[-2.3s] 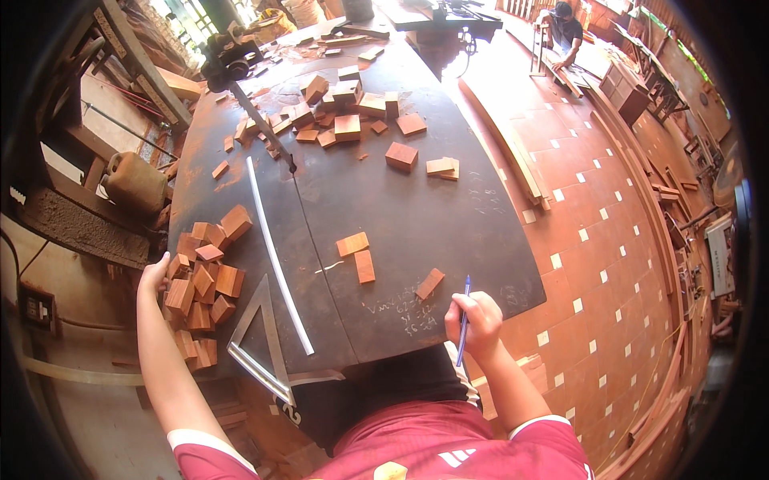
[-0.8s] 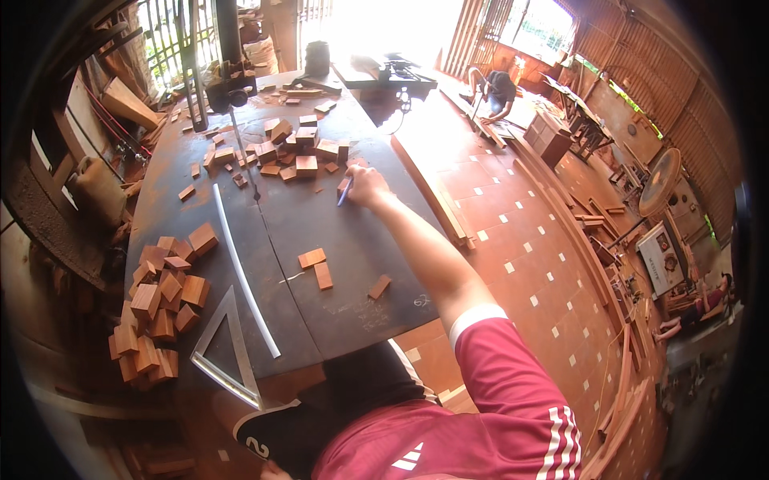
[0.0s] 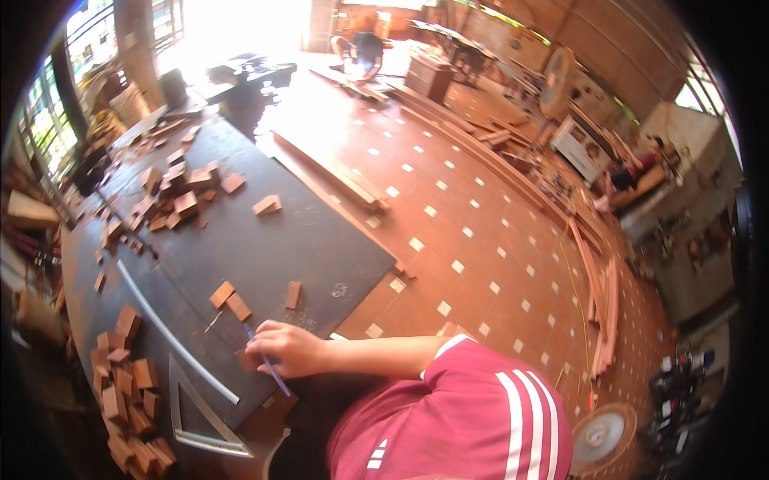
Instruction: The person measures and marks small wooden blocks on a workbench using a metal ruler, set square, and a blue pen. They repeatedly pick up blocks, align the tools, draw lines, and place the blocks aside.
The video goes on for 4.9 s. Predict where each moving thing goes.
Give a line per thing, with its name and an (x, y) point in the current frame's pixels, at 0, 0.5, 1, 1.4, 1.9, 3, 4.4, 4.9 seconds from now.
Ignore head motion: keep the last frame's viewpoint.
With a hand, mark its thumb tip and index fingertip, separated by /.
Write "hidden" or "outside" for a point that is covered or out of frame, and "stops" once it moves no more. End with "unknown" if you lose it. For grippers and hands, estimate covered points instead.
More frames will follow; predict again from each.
long metal ruler: (169, 337) (169, 337) (169, 337) (169, 337) (172, 341) (143, 364) (191, 346) (188, 345)
reddish-brown wooden block: (249, 358) (249, 360) (247, 367) (246, 361) (250, 364) (250, 370) (261, 382) (262, 382)
left hand: (291, 467)/(278, 467) (238, 474)/(252, 454) (222, 448)/(235, 439) (236, 440)/(246, 442) (243, 402)/(227, 394) (193, 451)/(193, 444) (280, 406)/(281, 410) (274, 401)/(277, 404)
right hand: (263, 370)/(249, 353) (265, 370)/(252, 351) (266, 378)/(249, 346) (263, 368)/(240, 347) (272, 368)/(246, 353) (273, 374)/(247, 356) (285, 381)/(252, 375) (283, 383)/(253, 374)

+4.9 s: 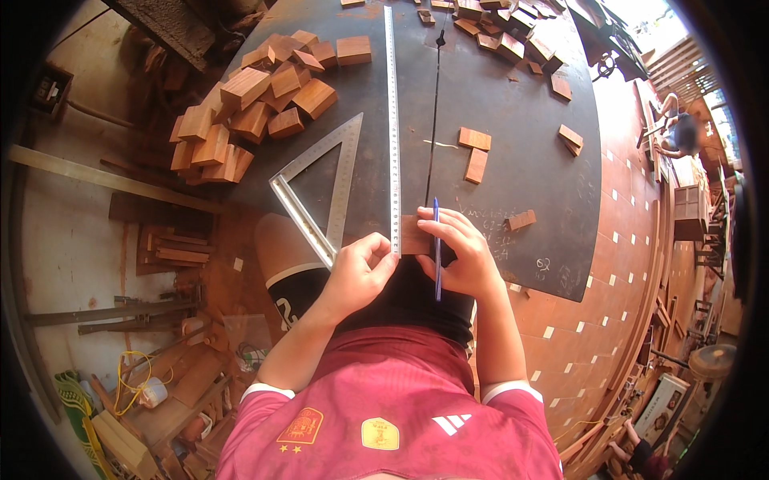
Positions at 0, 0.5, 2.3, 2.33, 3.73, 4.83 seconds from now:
blue pen: (437, 248) (439, 248) (454, 252) (454, 252) (454, 251) (449, 247)
right hand: (424, 256)/(421, 223) (419, 257)/(426, 223) (416, 249)/(434, 246) (416, 250)/(434, 247) (416, 245)/(431, 243) (413, 233)/(433, 236)

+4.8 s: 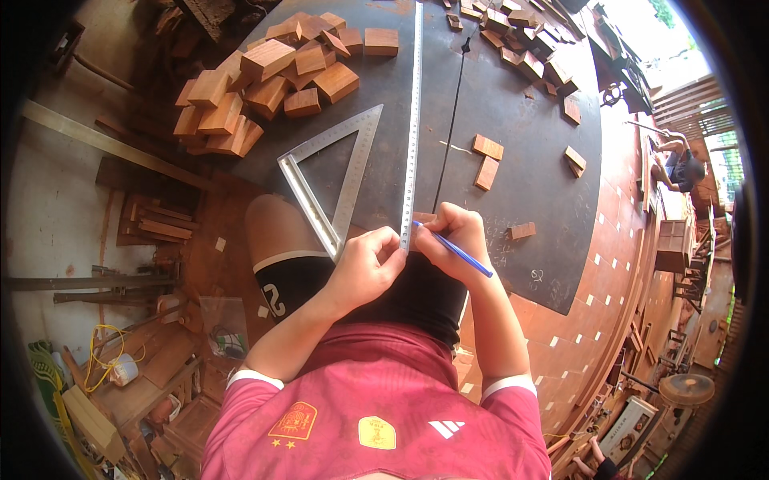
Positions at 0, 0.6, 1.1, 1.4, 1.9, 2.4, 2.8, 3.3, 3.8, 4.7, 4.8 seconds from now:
blue pen: (453, 248) (453, 250) (474, 254) (444, 241) (445, 243) (461, 250) (461, 252) (464, 257) (459, 242) stops
metal triangular set square: (332, 174) (332, 174) (332, 174) (331, 177) (345, 201) (383, 211) stops
left hand: (404, 250)/(398, 253) (404, 249)/(398, 252) (335, 226)/(319, 220) (315, 217)/(316, 237) (338, 252)/(335, 231) (382, 273)/(373, 255) (378, 271)/(370, 254) stops
right hand: (419, 231)/(438, 236) (421, 230)/(437, 236) (450, 225)/(460, 224) (424, 257)/(433, 208) (421, 245)/(447, 209) (440, 229)/(457, 213) (444, 227)/(451, 214) (442, 231)/(449, 223) (431, 218)/(442, 226) stops

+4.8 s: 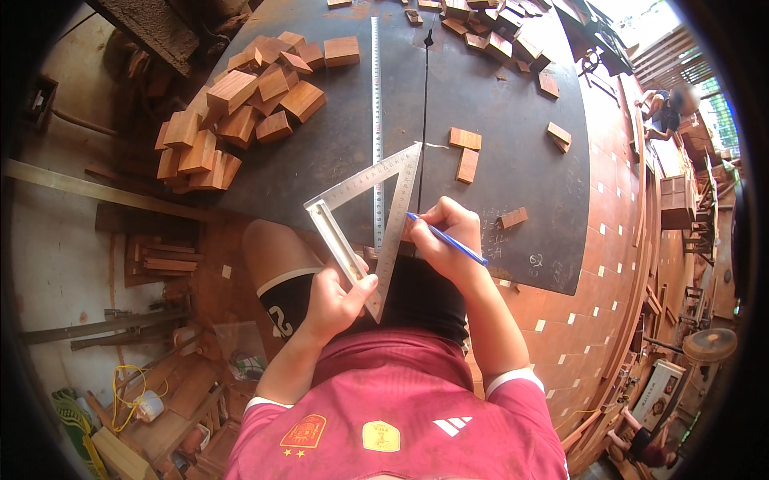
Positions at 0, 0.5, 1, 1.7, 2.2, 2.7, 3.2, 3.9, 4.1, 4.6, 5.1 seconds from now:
blue pen: (447, 238) (447, 238) (443, 266) (462, 249) (458, 242) stops
left hand: (372, 277)/(364, 266) (372, 278)/(364, 269) (374, 278)/(366, 268) (366, 276)/(361, 267) (379, 273)/(374, 265) (382, 274)/(377, 269) (384, 274)/(380, 270) (377, 270)/(372, 265) (379, 272)/(374, 267) stops
right hand: (415, 220)/(427, 229) (415, 220)/(427, 229) (411, 255)/(424, 257) (429, 231)/(437, 230) (429, 226)/(433, 224) stops

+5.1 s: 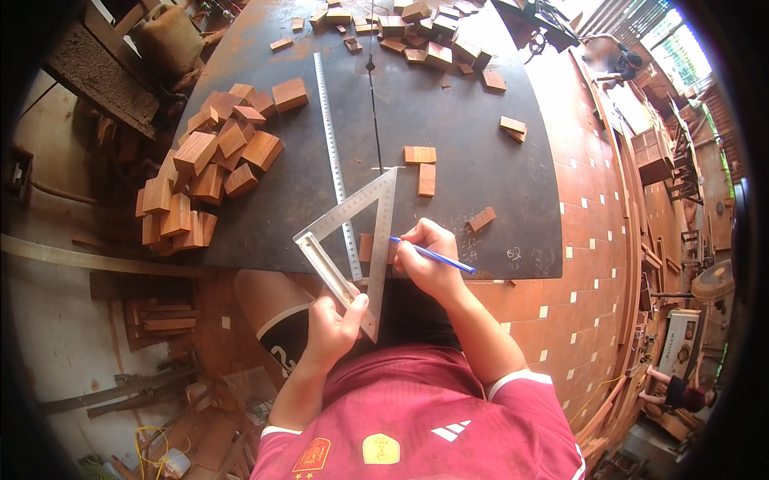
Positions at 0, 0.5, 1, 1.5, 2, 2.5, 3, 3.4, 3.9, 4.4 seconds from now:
blue pen: (433, 254) (433, 254) (437, 304) (461, 343) (438, 308) (437, 324) (445, 325) stops
metal triangular set square: (354, 248) (355, 248) (346, 251) (284, 240) (288, 231) stops
reddish-brown wooden block: (376, 248) (376, 248) (376, 248) (376, 248) (376, 248) (385, 243) (375, 231) (393, 241) (399, 232) (402, 231)
left hand: (364, 297)/(361, 295) (363, 296)/(360, 295) (349, 297)/(347, 294) (289, 282)/(276, 277) (389, 267)/(356, 225) (377, 246)/(363, 215) (335, 224)/(374, 220) (400, 267)/(375, 206) (401, 261)/(384, 204) (404, 273)/(401, 243)
right hand: (401, 242)/(407, 246) (399, 244)/(406, 250) (402, 294)/(409, 295) (442, 325)/(441, 319) (410, 315)/(452, 270) (427, 303)/(433, 298) (441, 300)/(445, 308) (445, 302)/(448, 310) (439, 300)/(445, 308) (438, 300)/(444, 307)

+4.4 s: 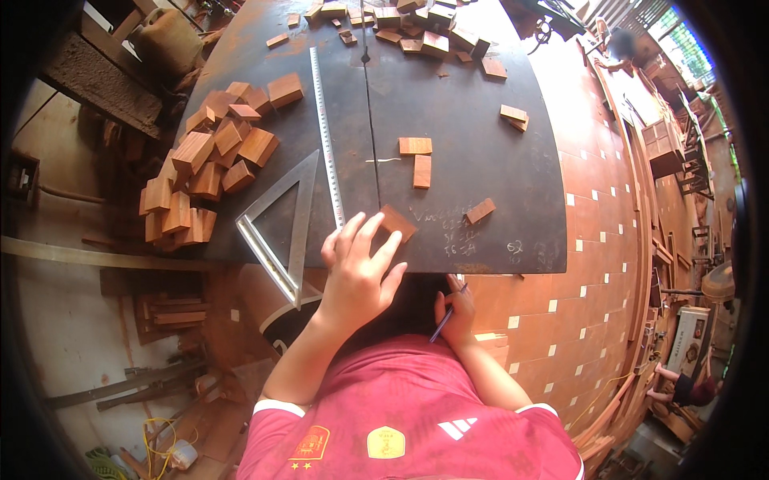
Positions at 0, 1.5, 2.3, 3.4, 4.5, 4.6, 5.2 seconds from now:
blue pen: (446, 318) (430, 302) (399, 251) (436, 247) (419, 255) stops
long metal ruler: (327, 155) (329, 160) (339, 166) (341, 157) stops
reddish-brown wooden block: (396, 224) (376, 239) (378, 245) stops
left hand: (400, 267)/(395, 236) (347, 273)/(340, 280) (361, 274)/(365, 278) (366, 271)/(366, 275) (368, 274)/(370, 279) unknown
right hand: (440, 294)/(446, 301) (403, 282)/(418, 266) (390, 265)/(379, 224) (395, 236)/(402, 232) (383, 262)/(395, 260) stops

